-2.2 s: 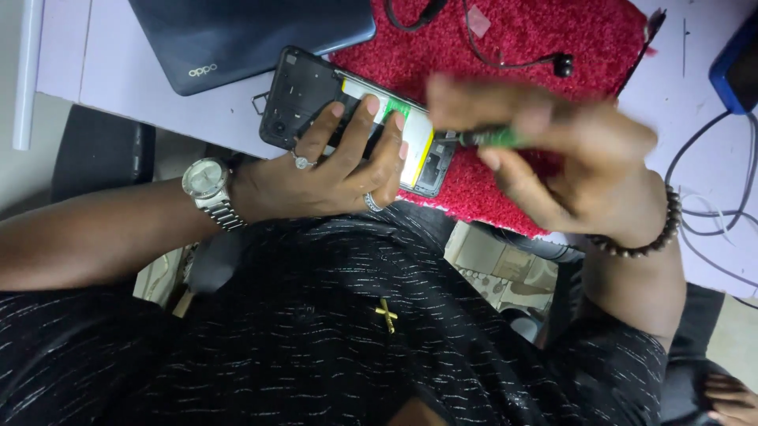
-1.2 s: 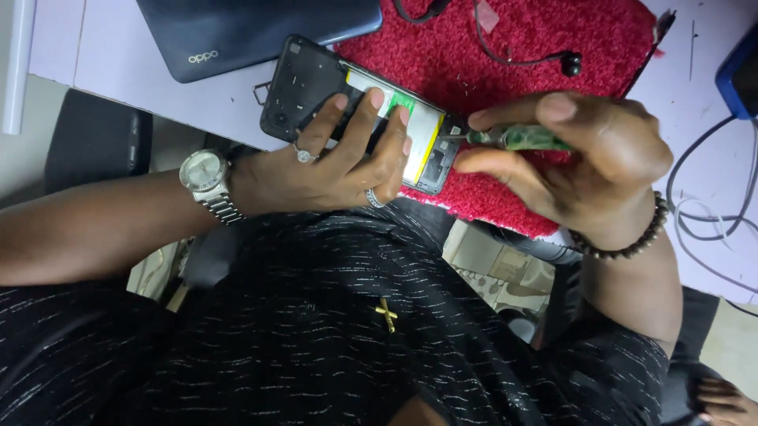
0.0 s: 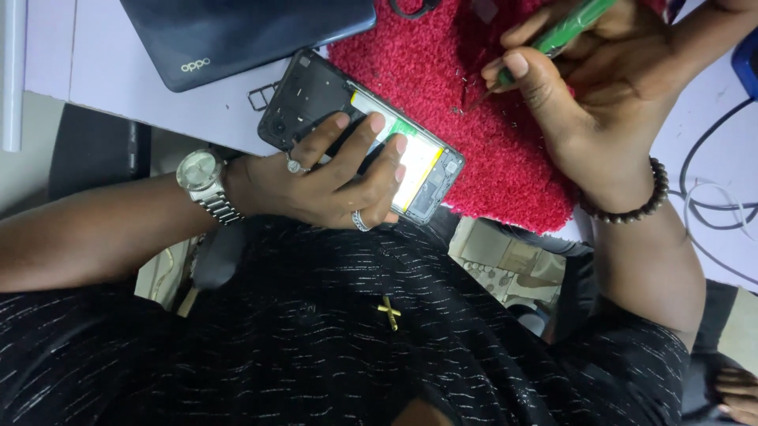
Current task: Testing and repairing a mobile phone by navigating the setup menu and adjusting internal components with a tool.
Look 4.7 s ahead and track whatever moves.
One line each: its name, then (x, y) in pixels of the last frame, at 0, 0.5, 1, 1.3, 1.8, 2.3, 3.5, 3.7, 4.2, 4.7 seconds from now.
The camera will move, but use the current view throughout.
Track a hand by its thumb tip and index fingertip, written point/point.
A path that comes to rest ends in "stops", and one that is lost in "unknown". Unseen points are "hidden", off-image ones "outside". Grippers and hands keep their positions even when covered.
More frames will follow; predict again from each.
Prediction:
opened smartphone with exposed battery: (361, 135) (360, 135) (360, 135) (359, 127) (359, 128) (358, 128) (360, 124) (359, 124) (359, 125) (355, 120)
green precision screwdriver: (557, 39) (556, 37) (555, 67) (522, 76) (510, 79) (512, 78) (497, 76) (511, 75) (519, 84) (516, 85)
left hand: (405, 221)/(399, 162) (404, 218)/(398, 164) (405, 217)/(398, 157) (407, 208)/(398, 147) (391, 163)/(394, 160) (382, 151)/(393, 161) (394, 157)/(418, 170) (393, 164)/(417, 171) (428, 211)/(412, 157) (430, 169)/(392, 178)
right hand: (544, 40)/outside (528, 44)/outside (510, 87)/outside (479, 107)/(623, 3) (457, 122)/(584, 14) (461, 122)/(595, 7) (452, 120)/(578, 11) (456, 115)/(591, 3) (470, 114)/(612, 15) (466, 114)/(607, 13)

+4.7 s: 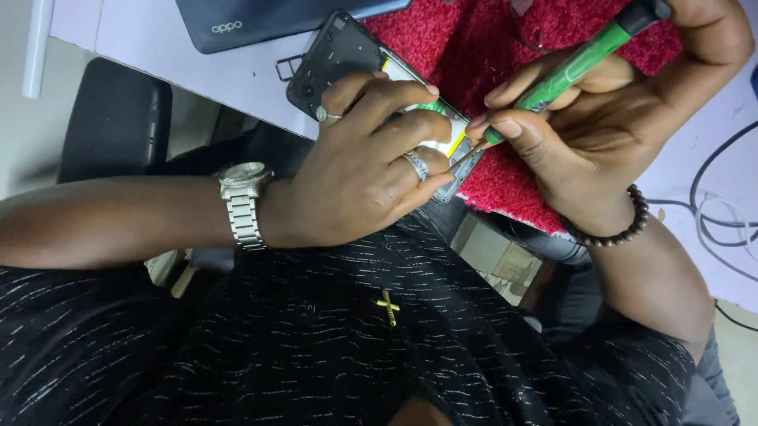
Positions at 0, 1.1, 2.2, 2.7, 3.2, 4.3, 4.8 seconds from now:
green precision screwdriver: (560, 80) (573, 112) (551, 145) (552, 146) (521, 169) (532, 166) (523, 166)
left hand: (457, 163)/(418, 170) (454, 162)/(436, 152) (430, 217)/(409, 172) (430, 215)/(413, 170) (433, 211)/(415, 163) stops
right hand: (500, 109)/(675, 9) (498, 122)/(706, 61) (639, 117)/(509, 162) (611, 82)/(521, 184) (484, 201)/(560, 156) (508, 199)/(555, 134) (529, 168)/(539, 142)

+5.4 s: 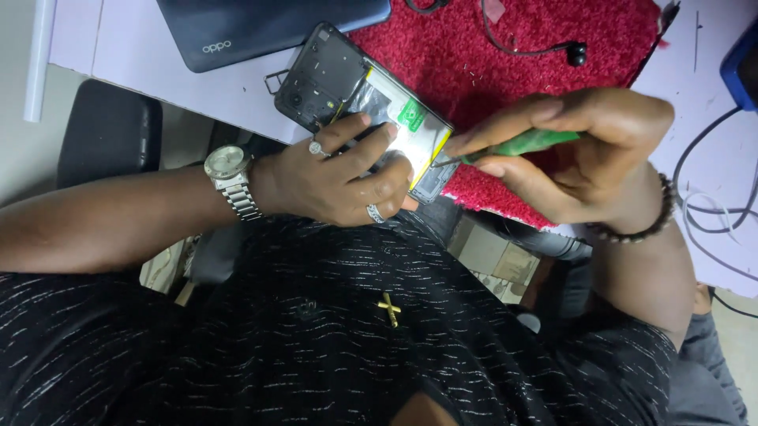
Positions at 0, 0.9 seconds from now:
green precision screwdriver: (521, 144) (581, 25)
left hand: (425, 209)/(399, 168) (426, 184)/(391, 150)
right hand: (485, 163)/(539, 109) (560, 7)/outside

